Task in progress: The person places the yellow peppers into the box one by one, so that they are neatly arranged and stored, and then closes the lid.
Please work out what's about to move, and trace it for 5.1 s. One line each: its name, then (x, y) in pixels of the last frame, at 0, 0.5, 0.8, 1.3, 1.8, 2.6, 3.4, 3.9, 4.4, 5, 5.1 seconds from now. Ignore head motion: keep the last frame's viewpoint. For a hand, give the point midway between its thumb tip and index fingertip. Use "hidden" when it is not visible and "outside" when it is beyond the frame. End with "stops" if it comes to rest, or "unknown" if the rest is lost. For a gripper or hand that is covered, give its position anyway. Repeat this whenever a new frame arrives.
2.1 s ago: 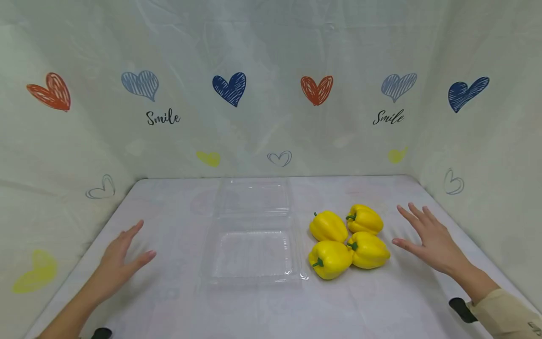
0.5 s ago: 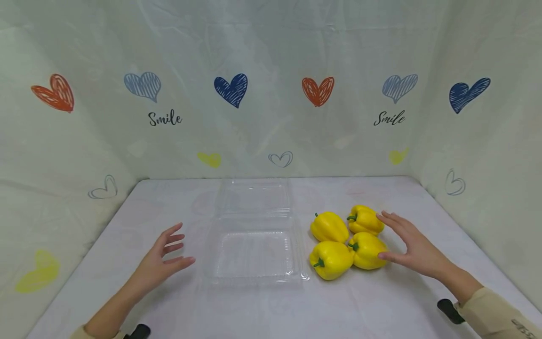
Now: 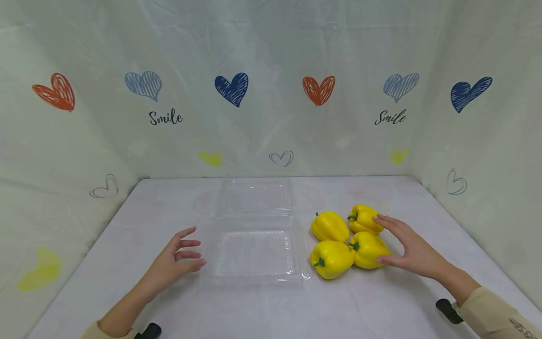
yellow bell pepper: (370, 250) (370, 250) (370, 250) (370, 250) (370, 248) (366, 235) (353, 228) (340, 222) (328, 219) (311, 215) (309, 214)
left hand: (196, 246) (207, 252) stops
right hand: (373, 241) (370, 248) (367, 250) (365, 251) (365, 248) (362, 236) (350, 228) (336, 222) (323, 218) (304, 214) (301, 214)

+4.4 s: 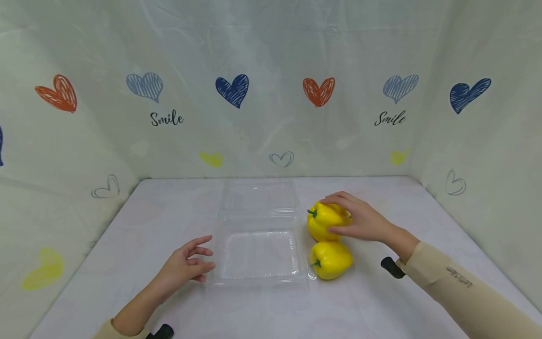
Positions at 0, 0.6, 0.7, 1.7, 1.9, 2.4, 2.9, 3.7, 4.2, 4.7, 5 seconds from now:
yellow bell pepper: (328, 219) (311, 216) (309, 215) (279, 217) (273, 217) (257, 220) (244, 224) (239, 237) stops
right hand: (323, 219) (304, 215) (302, 214) (270, 217) (264, 217) (248, 220) (234, 225) (229, 239) (234, 236) (238, 233) (246, 237)

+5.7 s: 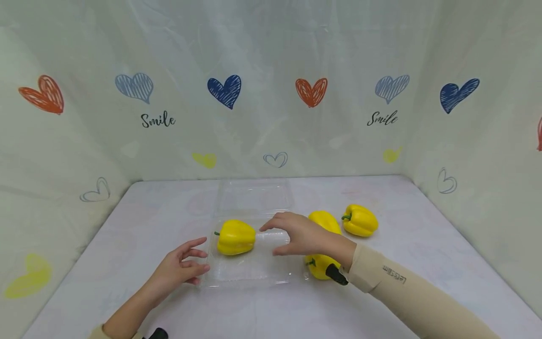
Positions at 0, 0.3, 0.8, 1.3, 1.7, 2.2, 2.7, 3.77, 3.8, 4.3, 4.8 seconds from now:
yellow bell pepper: (324, 266) (324, 266) (324, 266) (324, 266) (324, 266) (327, 261) (328, 260) (315, 236) (314, 236) (303, 231) (292, 228)
right hand: (264, 245) (274, 245) (290, 247) (303, 252) (313, 257) (323, 265) (324, 261) (309, 236) (308, 235) (296, 231) (285, 228)

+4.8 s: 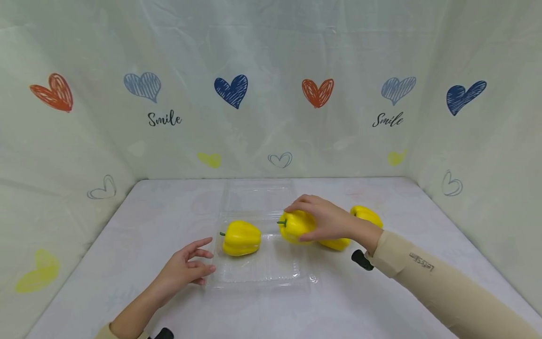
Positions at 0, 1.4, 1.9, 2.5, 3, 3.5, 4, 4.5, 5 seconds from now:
yellow bell pepper: (298, 227) (279, 238) (280, 239) (286, 240) stops
right hand: (290, 227) (269, 239) (275, 237) (295, 231) (308, 230) (319, 231) (326, 231) stops

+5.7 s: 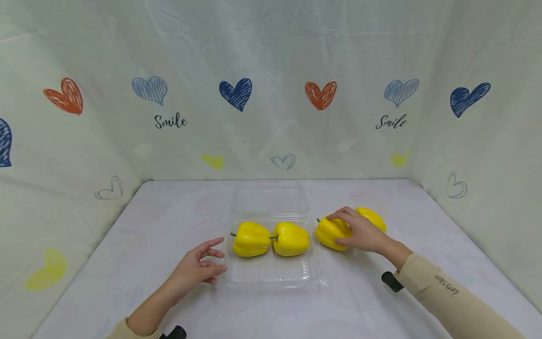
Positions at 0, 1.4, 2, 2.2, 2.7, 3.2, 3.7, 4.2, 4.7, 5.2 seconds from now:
yellow bell pepper: (335, 233) (336, 223) (325, 228) (321, 228) (308, 231) (290, 238) (275, 244) (259, 253) (252, 263) (252, 264)
right hand: (330, 233) (334, 222) (322, 227) (317, 228) (303, 232) (285, 238) (269, 245) (254, 255) (245, 267) (246, 266)

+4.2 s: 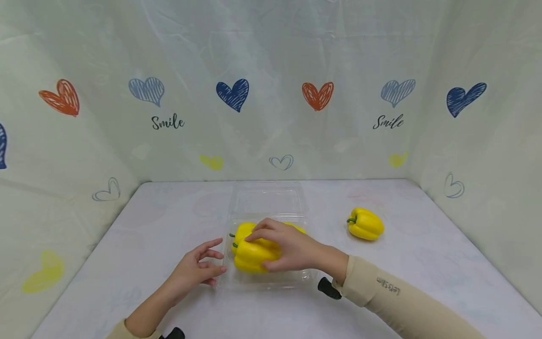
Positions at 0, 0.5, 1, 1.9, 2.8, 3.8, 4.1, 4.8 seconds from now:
yellow bell pepper: (257, 254) (249, 264) stops
right hand: (251, 255) (242, 267) (243, 266) (243, 276) (264, 257) (304, 240) (314, 237) (334, 227)

